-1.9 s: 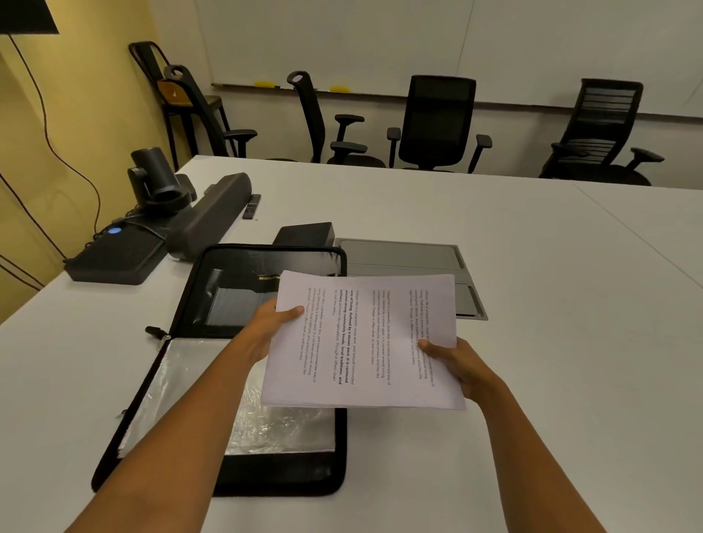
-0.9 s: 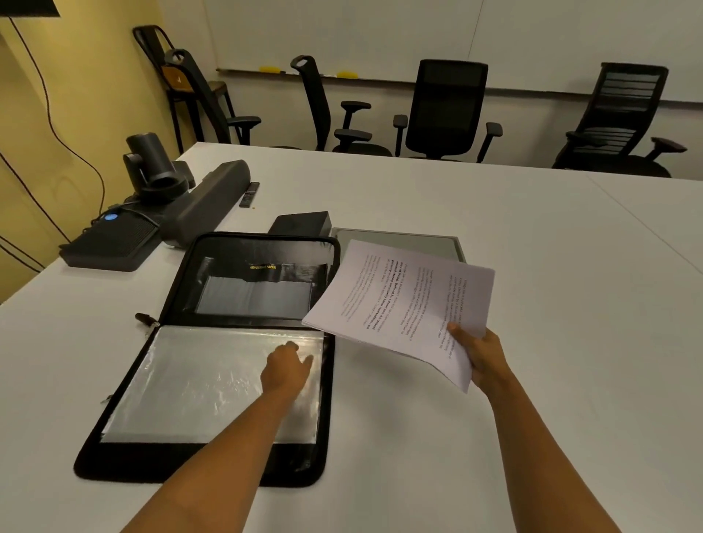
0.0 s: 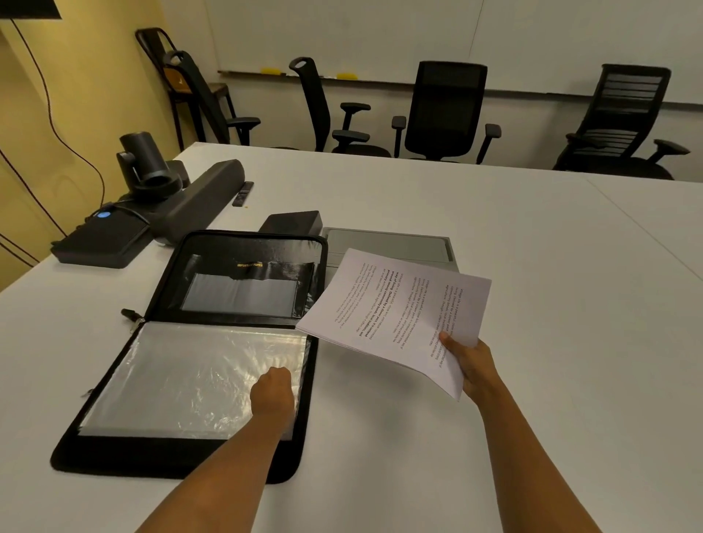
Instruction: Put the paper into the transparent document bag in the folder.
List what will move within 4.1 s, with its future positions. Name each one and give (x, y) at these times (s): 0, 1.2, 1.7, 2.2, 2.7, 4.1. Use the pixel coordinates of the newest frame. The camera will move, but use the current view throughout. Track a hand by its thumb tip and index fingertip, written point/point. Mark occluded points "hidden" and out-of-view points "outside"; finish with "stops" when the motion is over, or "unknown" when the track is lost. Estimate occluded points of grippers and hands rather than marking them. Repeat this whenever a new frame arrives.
stack of printed white paper: (397, 312) (384, 347) (374, 376) (369, 369) (364, 390) (346, 378)
left hand: (276, 390)/(281, 384) (273, 366)/(271, 357) (284, 379)/(278, 371) (289, 388)/(275, 352) (290, 377)/(285, 349) (298, 360)/(292, 338)
right hand: (440, 337)/(447, 324) (427, 361)/(431, 350) (413, 391)/(419, 377) (406, 392)/(414, 378) (404, 411)/(409, 393) (380, 386)/(383, 372)

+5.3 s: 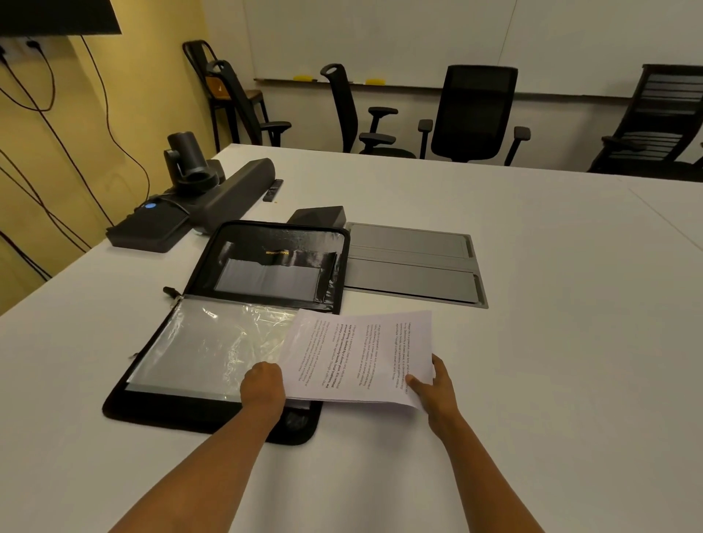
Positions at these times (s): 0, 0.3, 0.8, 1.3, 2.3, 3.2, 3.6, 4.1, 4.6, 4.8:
stack of printed white paper: (355, 357) (357, 353) (337, 356) (301, 355) (285, 358) (254, 353) (252, 354) (250, 356) (237, 352) (234, 350)
left hand: (271, 380)/(270, 374) (284, 379)/(283, 373) (304, 375)/(305, 369) (297, 387)/(297, 383) (268, 352)/(258, 331) (171, 331)/(162, 323) (173, 333)/(162, 324) (182, 333)/(163, 324) (187, 337)/(164, 325) (190, 338)/(165, 325)
right hand: (402, 374)/(422, 355) (409, 371)/(427, 350) (386, 375)/(399, 355) (349, 362)/(362, 345) (339, 349)/(355, 331) (319, 343)/(329, 332) (315, 346)/(326, 332) (303, 353)/(321, 335) (287, 348)/(304, 329) (282, 350)/(302, 328)

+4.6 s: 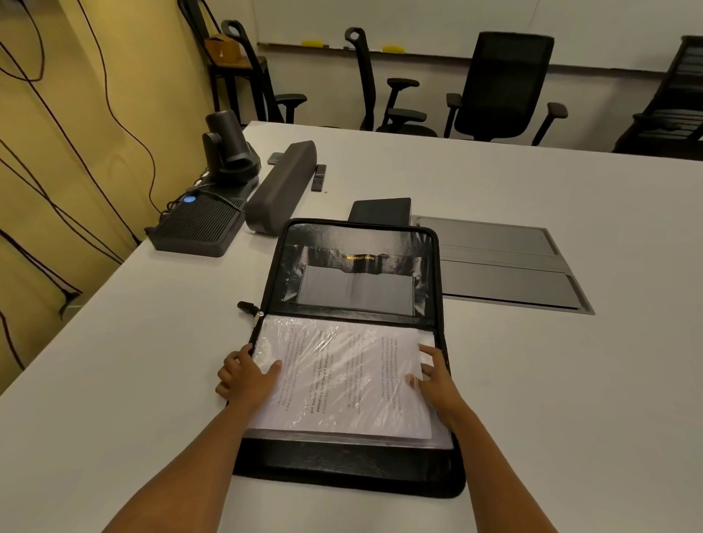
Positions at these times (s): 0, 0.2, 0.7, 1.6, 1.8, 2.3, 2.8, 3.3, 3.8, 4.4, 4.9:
stack of printed white paper: (342, 378) (338, 377) (335, 377) (334, 380) (334, 380) (334, 380) (355, 368) (378, 409) (372, 380) (375, 366) (377, 369)
black zippered portfolio folder: (351, 326) (351, 326) (351, 327) (355, 345) (355, 349) (349, 341) (348, 337) (339, 383) (322, 373) (315, 360) (314, 362)
left hand: (277, 361)/(245, 347) (280, 362)/(245, 347) (281, 373)/(245, 350) (259, 458)/(235, 427) (256, 471)/(238, 442) (231, 424)/(213, 419) (266, 420)/(271, 435) (265, 400)/(225, 400) (215, 388)/(168, 388) (213, 363)/(177, 358) (189, 330)/(154, 335)
right hand: (404, 374)/(416, 349) (400, 377)/(413, 348) (414, 380)/(418, 363) (448, 461)/(437, 440) (449, 475)/(438, 451) (446, 457)/(465, 454) (388, 435)/(414, 425) (457, 447)/(461, 416) (453, 371)/(462, 350) (448, 336)/(455, 324) (426, 366)/(447, 346)

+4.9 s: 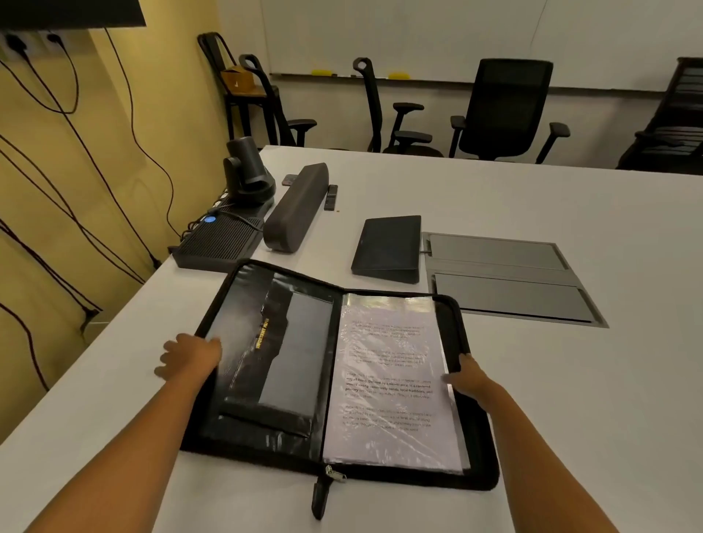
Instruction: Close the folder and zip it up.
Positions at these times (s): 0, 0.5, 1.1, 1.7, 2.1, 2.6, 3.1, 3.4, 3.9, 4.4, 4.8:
black zippered portfolio folder: (333, 374) (338, 384) (419, 375) (421, 384) (420, 385) (417, 384) stops
left hand: (214, 342)/(181, 347) (272, 296)/(258, 285) (414, 423)/(404, 399) (390, 467)/(385, 421) (362, 474)/(371, 426) (355, 476)/(368, 430) (319, 469)/(319, 444) (319, 476)/(322, 472) (321, 477)/(324, 472) (320, 483)/(326, 478) (335, 486)/(333, 481)
right hand: (442, 378)/(461, 359) (432, 378)/(441, 356) (474, 359)/(467, 357) (490, 458)/(491, 429) (488, 460)/(492, 442) (489, 467)/(499, 449) (472, 485)/(494, 484) (411, 481)/(415, 486) (336, 497)/(340, 481) (357, 486)/(357, 485) (374, 486)/(373, 485)

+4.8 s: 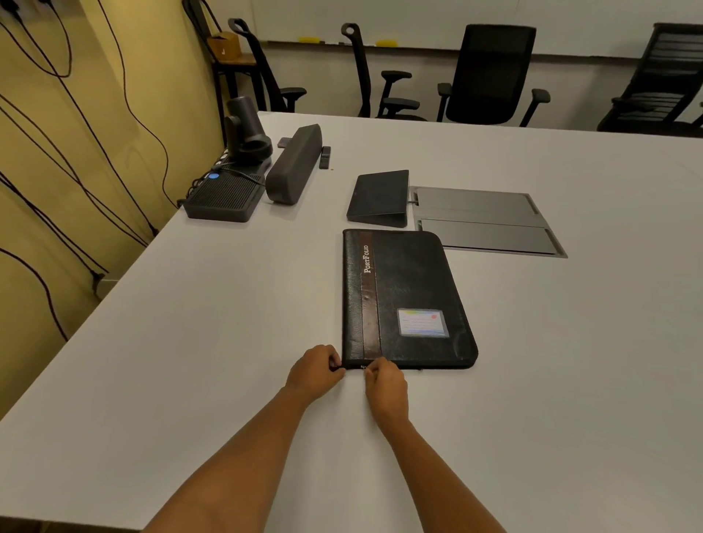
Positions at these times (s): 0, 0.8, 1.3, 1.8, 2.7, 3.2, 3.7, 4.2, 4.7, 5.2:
left hand: (341, 368)/(339, 366) (360, 359)/(365, 336) (377, 364)/(388, 333) (387, 363)/(392, 329) (473, 359)/(474, 340) (478, 352)/(472, 326) (464, 340)/(447, 308) (464, 340)/(446, 311) (465, 312)/(438, 292) (458, 307)/(434, 289)
right hand: (372, 368)/(371, 369) (415, 368)/(416, 370) (415, 367)/(416, 371) (476, 366)/(476, 367) (485, 351)/(485, 354) (478, 344)/(475, 345) (474, 336)/(474, 339) (475, 328)/(473, 330) (478, 325)/(471, 326) (476, 322)/(471, 325)

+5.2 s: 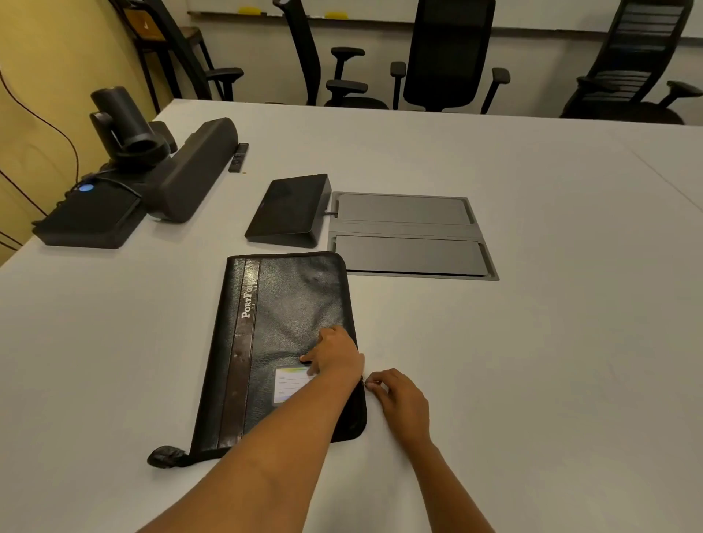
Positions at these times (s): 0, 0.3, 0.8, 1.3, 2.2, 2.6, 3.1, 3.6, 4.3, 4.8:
left hand: (355, 358)/(331, 334) (350, 360)/(332, 345) (350, 356)/(333, 346) (357, 337)/(328, 316) (360, 326)/(340, 294) (353, 305)/(334, 284) (354, 295)/(324, 266) (357, 291)/(337, 265) (358, 284)/(350, 253) (361, 267)/(356, 269)
right hand: (372, 380)/(366, 383) (371, 373)/(367, 374) (373, 364)/(369, 362) (360, 356)/(359, 355) (364, 330)/(361, 330) (360, 322)/(358, 321) (359, 310)/(358, 309) (360, 290)/(358, 291) (362, 282)/(362, 282) (368, 268)/(368, 264)

